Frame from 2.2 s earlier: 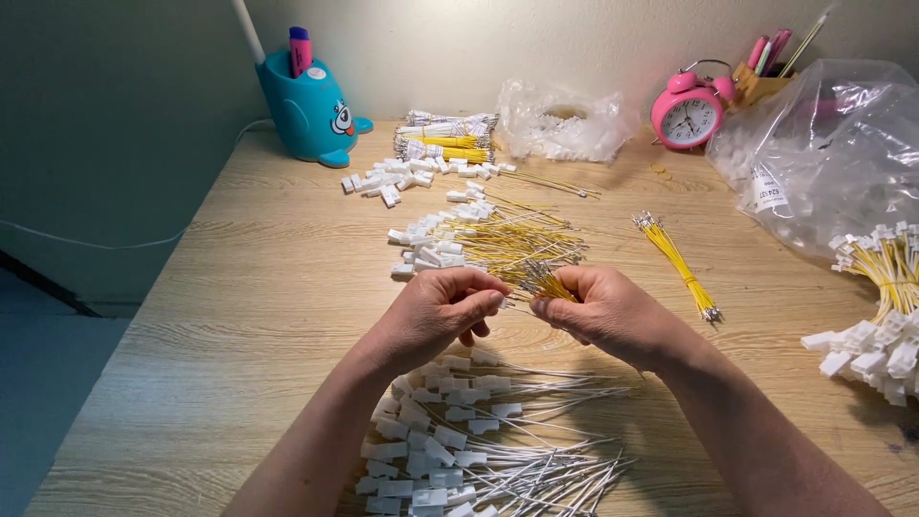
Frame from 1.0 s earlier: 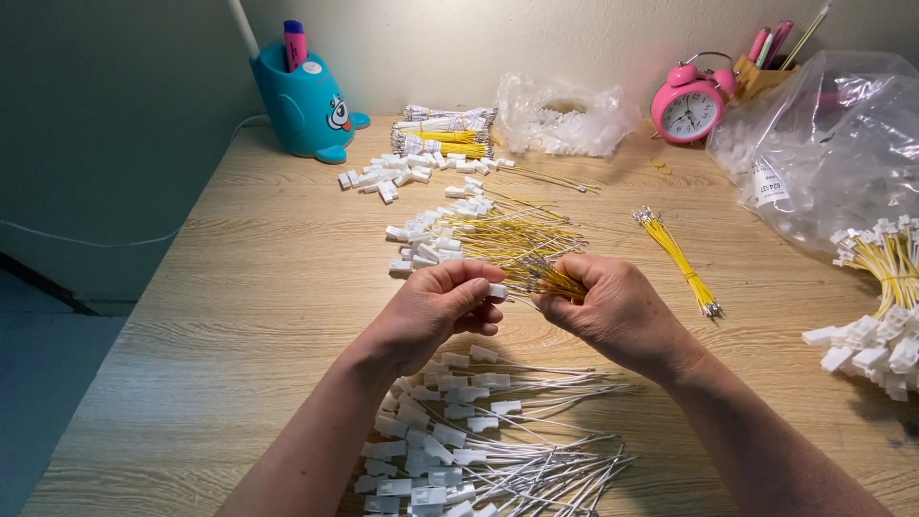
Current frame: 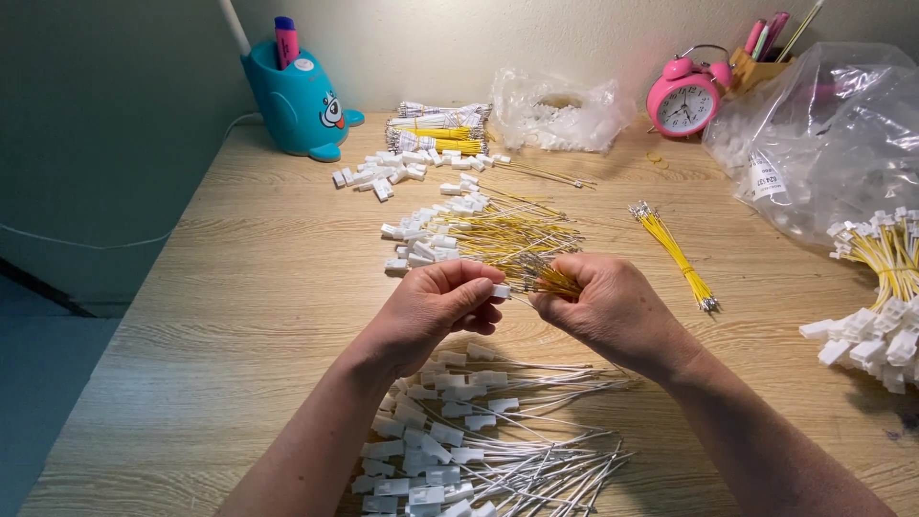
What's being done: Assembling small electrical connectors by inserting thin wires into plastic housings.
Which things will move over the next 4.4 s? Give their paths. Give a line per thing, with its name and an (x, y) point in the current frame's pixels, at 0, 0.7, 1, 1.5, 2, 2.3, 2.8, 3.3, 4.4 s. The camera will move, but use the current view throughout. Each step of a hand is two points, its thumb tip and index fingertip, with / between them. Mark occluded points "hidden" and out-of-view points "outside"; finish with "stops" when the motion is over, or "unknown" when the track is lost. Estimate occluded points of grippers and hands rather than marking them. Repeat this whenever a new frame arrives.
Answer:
bundle of yellow wires: (556, 280) (549, 281) (551, 281) (549, 279) (551, 275) (548, 270) (606, 239) (551, 279) (549, 281)
white connector with wire: (501, 290) (507, 295) (509, 296) (509, 297) (508, 291) (502, 288) (442, 243) hidden hidden
left hand: (488, 282)/(502, 278) (497, 285)/(510, 283) (501, 288)/(512, 283) (501, 288)/(510, 281) (498, 283)/(509, 275) (494, 281)/(504, 273) (435, 240)/(442, 232) (513, 273)/(513, 261) (511, 277)/(515, 277)
right hand: (536, 300)/(549, 306) (531, 306)/(545, 307) (528, 302)/(546, 309) (514, 292)/(526, 309) (525, 297)/(532, 306) (518, 280)/(522, 297) (579, 243)/(579, 260) (528, 288)/(539, 301) (518, 292)/(526, 298)

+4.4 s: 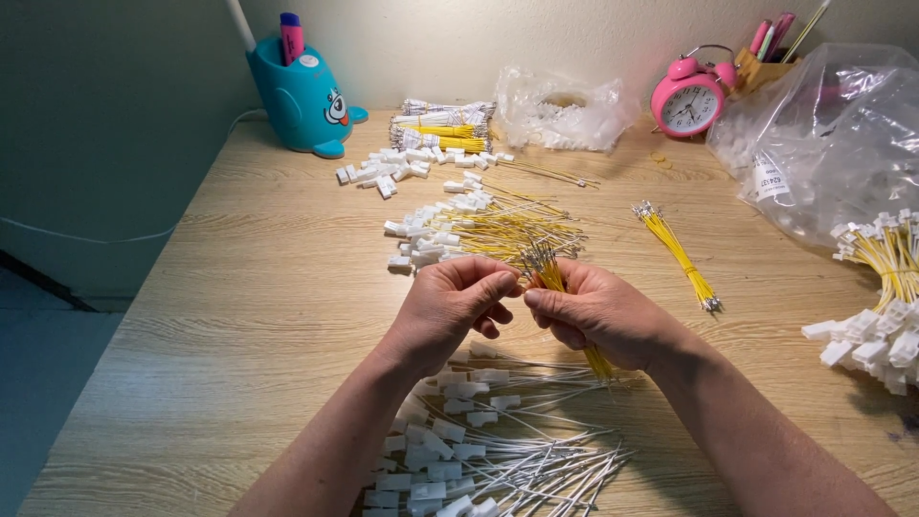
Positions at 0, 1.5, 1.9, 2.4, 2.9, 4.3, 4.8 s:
white connector with wire: (482, 350) (481, 347) (487, 309) (492, 290) stops
left hand: (514, 274)/(518, 274) (480, 357)/(479, 339) (483, 314)/(491, 310) (485, 288)/(496, 278) stops
right hand: (521, 290)/(529, 296) (534, 282)/(553, 305) (535, 291)/(550, 308) (535, 294)/(546, 308) (535, 294)/(549, 307) stops

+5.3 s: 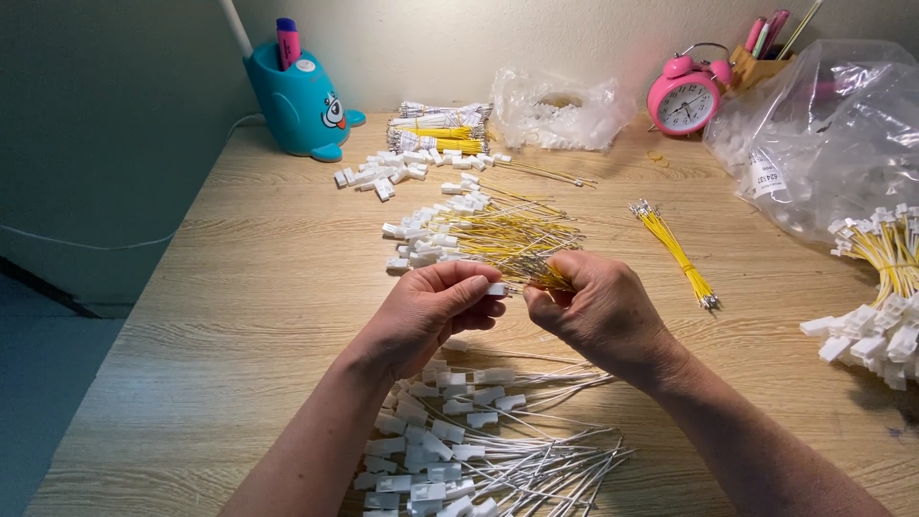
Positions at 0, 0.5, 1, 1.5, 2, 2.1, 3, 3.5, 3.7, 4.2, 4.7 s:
bundle of yellow wires: (550, 277) (547, 280) (547, 269) (604, 234) (546, 284) (542, 287) (541, 281) (552, 276) (551, 278) (539, 284) (539, 285)
white connector with wire: (455, 343) (455, 343) (455, 343) (455, 343) (467, 328) (476, 308) (494, 304) (492, 292) (495, 295) (504, 299) (508, 303)
left hand: (485, 280)/(499, 274) (493, 284)/(505, 279) (487, 265)/(493, 257) (466, 286)/(472, 252) (469, 335)/(472, 325) (484, 319)/(487, 306) (498, 296)/(501, 295) (481, 284)/(497, 280) (487, 286)/(501, 282) (497, 288)/(509, 286) (503, 293)/(513, 292)
right hand: (521, 289)/(548, 299) (525, 296)/(542, 304) (523, 276)/(529, 296) (579, 235)/(587, 250) (527, 299)/(535, 308) (522, 304)/(533, 312) (523, 297)/(537, 307) (525, 296)/(532, 299) (523, 297)/(538, 304) (517, 300)/(544, 310) (521, 301)/(540, 314)

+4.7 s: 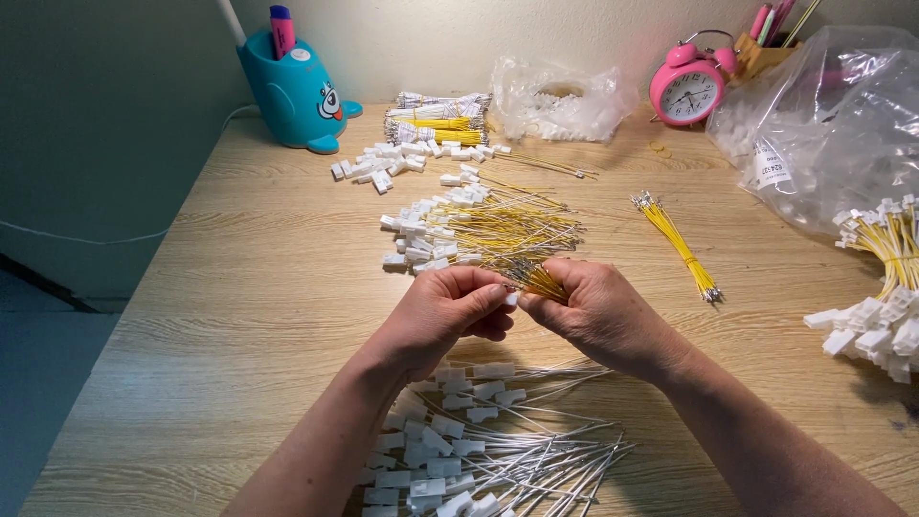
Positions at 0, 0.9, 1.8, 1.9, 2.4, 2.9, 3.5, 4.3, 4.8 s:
bundle of yellow wires: (541, 280) (587, 240) (544, 274) (545, 273) (558, 256) (563, 258) (564, 261) stops
white connector with wire: (510, 299) (453, 257) hidden hidden hidden hidden hidden hidden hidden
white connector with wire: hidden hidden hidden hidden hidden hidden (509, 324) (497, 286) (503, 286)
left hand: (505, 288)/(514, 287) (447, 251)/(454, 243) (499, 265)/(503, 274) (499, 264)/(504, 278) (498, 264)/(501, 281) (497, 325)/(494, 316) (506, 331)/(509, 323) (496, 292)/(494, 277) (501, 292)/(499, 277)
right hand: (523, 297)/(542, 309) (569, 249)/(572, 264) (522, 287)/(532, 303) (519, 282)/(525, 294) (537, 258)/(542, 278) (535, 273)/(545, 281) (534, 276)/(547, 287) (537, 287)/(544, 293) (536, 291)/(546, 298)

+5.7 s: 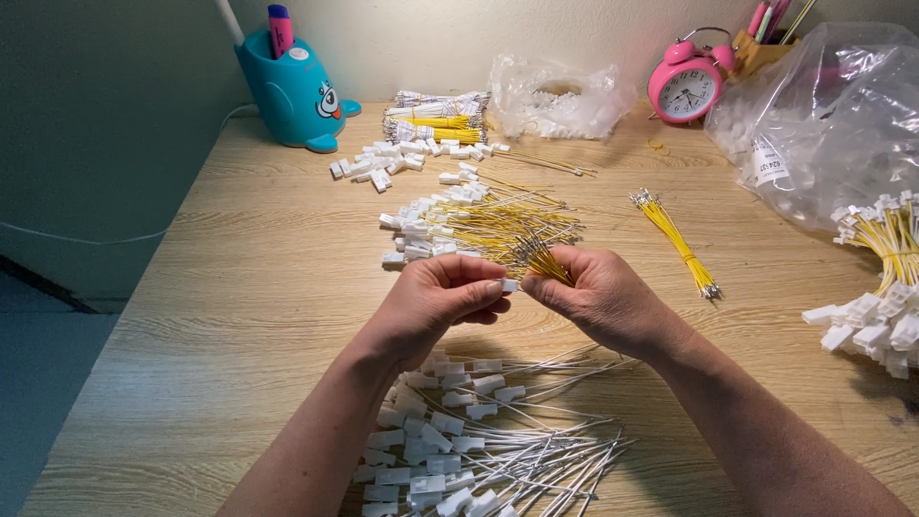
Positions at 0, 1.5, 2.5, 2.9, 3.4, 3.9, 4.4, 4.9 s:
white connector with wire: (487, 365) (487, 365) (499, 375) (489, 304) (493, 295) (496, 296) (501, 296) (504, 293)
left hand: (503, 289)/(505, 273) (500, 288)/(499, 286) (501, 395)/(498, 376) (487, 305)/(494, 296) (489, 293)/(495, 282) (493, 300)/(500, 285) stops
right hand: (516, 276)/(527, 287) (528, 287)/(539, 295) (530, 279)/(544, 292) (530, 288)/(544, 297) (538, 293)/(552, 301) (534, 294)/(554, 303) (542, 295)/(552, 295) (540, 293)/(547, 291)

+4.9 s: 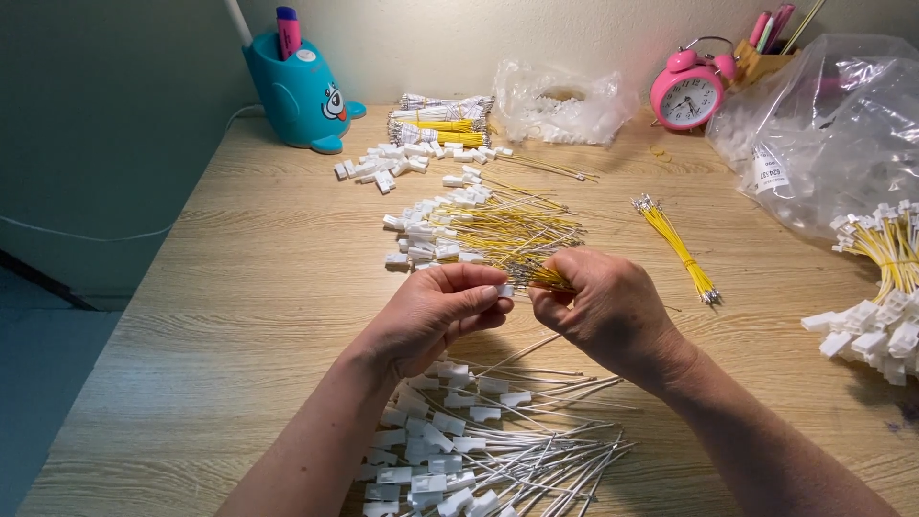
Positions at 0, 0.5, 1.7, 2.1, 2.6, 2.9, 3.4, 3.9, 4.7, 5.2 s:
bundle of yellow wires: (546, 277) (550, 273) (544, 277) (553, 259) (572, 256) (536, 286) (546, 272) (545, 272) (555, 264) (550, 269)
white connector with wire: (504, 290) (499, 289) (510, 296) (482, 274) hidden hidden hidden hidden hidden hidden
left hand: (496, 293)/(505, 278) (492, 287)/(501, 272) (508, 300)/(510, 280) (480, 278)/(483, 259) (471, 254)/(463, 219) (502, 270)/(504, 264) (499, 271)/(505, 269) (500, 264)/(502, 272) (498, 292)/(498, 288) (513, 354)/(498, 353)
right hand: (539, 291)/(547, 289) (530, 296)/(548, 306) (525, 294)/(542, 309) (528, 274)/(545, 297) (548, 267)/(563, 291) (514, 302)/(532, 324) (523, 283)/(529, 298) (524, 278)/(533, 298) (530, 280)/(542, 287) (522, 282)/(538, 295)

